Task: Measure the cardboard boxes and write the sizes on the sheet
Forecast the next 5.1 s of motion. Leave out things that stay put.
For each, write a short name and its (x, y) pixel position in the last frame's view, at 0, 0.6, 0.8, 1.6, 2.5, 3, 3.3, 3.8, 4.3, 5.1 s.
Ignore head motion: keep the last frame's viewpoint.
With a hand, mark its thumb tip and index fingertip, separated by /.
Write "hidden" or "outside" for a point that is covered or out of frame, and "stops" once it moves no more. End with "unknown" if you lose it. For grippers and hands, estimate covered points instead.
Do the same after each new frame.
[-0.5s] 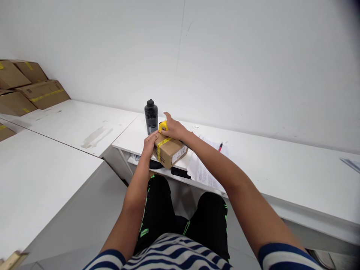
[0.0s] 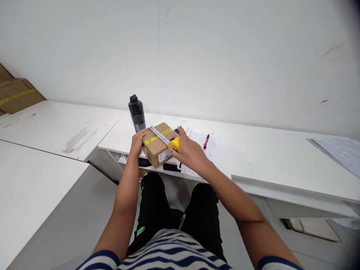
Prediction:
yellow tape measure: (175, 145) (146, 125) (168, 120) (156, 124) (178, 135) (192, 136) (179, 131) (154, 126) (202, 176) (200, 153)
red pen: (206, 141) (206, 141) (206, 141) (206, 141) (206, 141) (206, 141) (206, 141) (206, 141) (206, 141) (234, 144)
left hand: (146, 134)/(149, 131) (145, 135)/(146, 132) (139, 139)/(142, 141) (147, 134)/(147, 129) (150, 138)/(153, 136) (150, 137)/(152, 135) (150, 136)/(152, 133) (140, 139)/(133, 133) (205, 178)/(204, 173) (203, 154)/(197, 155)
right hand: (172, 150)/(177, 128) (145, 129)/(146, 111) (162, 122)/(174, 108) (151, 126)/(161, 109) (179, 143)/(174, 127) (191, 144)/(190, 128) (178, 139)/(176, 116) (151, 133)/(153, 110) (209, 153)/(210, 140) (222, 136)/(218, 142)

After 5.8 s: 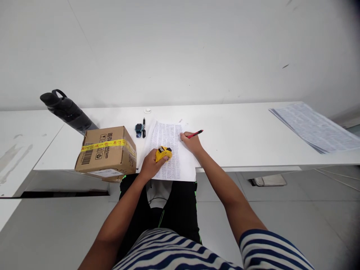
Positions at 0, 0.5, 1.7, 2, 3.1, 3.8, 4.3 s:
yellow tape measure: (163, 154) (163, 153) (164, 154) (163, 154) (104, 206) (148, 138) (132, 139)
red pen: (193, 135) (193, 135) (194, 134) (194, 133) (145, 160) stops
left hand: (166, 156)/(161, 156) (166, 156)/(160, 157) (166, 156)/(161, 156) (166, 156)/(161, 157) (76, 221)/(97, 201) (74, 154)/(74, 160) (85, 152)/(83, 148)
right hand: (181, 135)/(186, 141) (181, 135)/(188, 141) (183, 135)/(191, 140) (183, 134)/(187, 141) (106, 214)/(95, 194) (148, 144)/(147, 126) (129, 147)/(125, 131)

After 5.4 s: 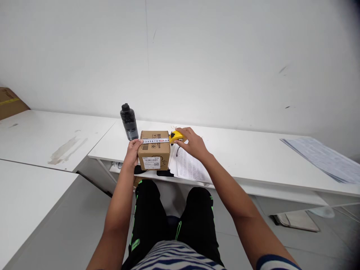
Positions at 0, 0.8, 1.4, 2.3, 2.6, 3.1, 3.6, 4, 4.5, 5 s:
yellow tape measure: (177, 137) (177, 137) (176, 137) (167, 145) (164, 168) (157, 161) (157, 160) (178, 156) (159, 131) (132, 141)
small cardboard box with yellow tape: (155, 150) (155, 150) (155, 150) (155, 150) (155, 150) (153, 148) (153, 148) (156, 147) (147, 151) (149, 151)
left hand: (143, 140)/(138, 141) (143, 140)/(138, 141) (142, 140)/(138, 142) (136, 129)/(137, 132) (158, 126)/(155, 128) (160, 130)/(156, 135) (158, 127)/(154, 131) (164, 157)/(156, 137) (135, 156)/(127, 147) (137, 149)/(130, 142)
right hand: (176, 140)/(175, 130) (176, 141)/(176, 130) (176, 141)/(176, 130) (160, 151)/(163, 136) (158, 167)/(158, 157) (149, 159)/(153, 150) (155, 159)/(154, 150) (178, 158)/(186, 145) (159, 131)/(159, 122) (135, 145)/(125, 133)

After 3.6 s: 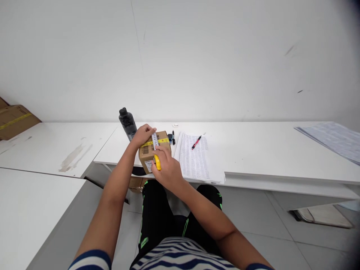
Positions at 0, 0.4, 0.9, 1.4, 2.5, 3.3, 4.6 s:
yellow tape measure: (157, 162) (177, 156) (156, 133) (132, 144) (165, 135) (162, 147) (196, 157)
red pen: (196, 143) (196, 143) (196, 143) (196, 143) (196, 143) (196, 143) (223, 144)
left hand: (156, 128)/(153, 132) (163, 158)/(155, 139) (136, 158)/(128, 151) (138, 152)/(131, 145) (135, 150)/(133, 145) unknown
right hand: (154, 161)/(152, 153) (177, 159)/(184, 145) (156, 133)/(156, 124) (135, 148)/(124, 137) (165, 142)/(158, 126) (162, 157)/(164, 141) (214, 137)/(211, 144)

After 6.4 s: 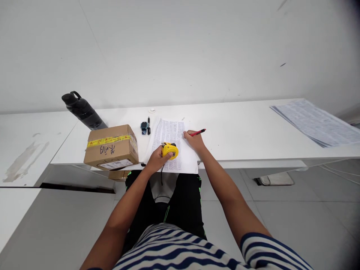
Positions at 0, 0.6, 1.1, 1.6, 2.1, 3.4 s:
yellow tape measure: (170, 151) (171, 153) (171, 153) (169, 151) (163, 161) (137, 164)
red pen: (196, 133) (197, 133) (197, 132) (177, 136) stops
left hand: (172, 153)/(170, 150) (174, 159)/(172, 149) (174, 159)/(172, 149) (172, 156)/(169, 149) (165, 165)/(161, 152) (94, 162)/(96, 164)
right hand: (185, 133)/(188, 138) (186, 133)/(190, 138) (186, 133)/(189, 139) (187, 132)/(190, 124) (167, 156)/(162, 148) (138, 171)/(141, 154)

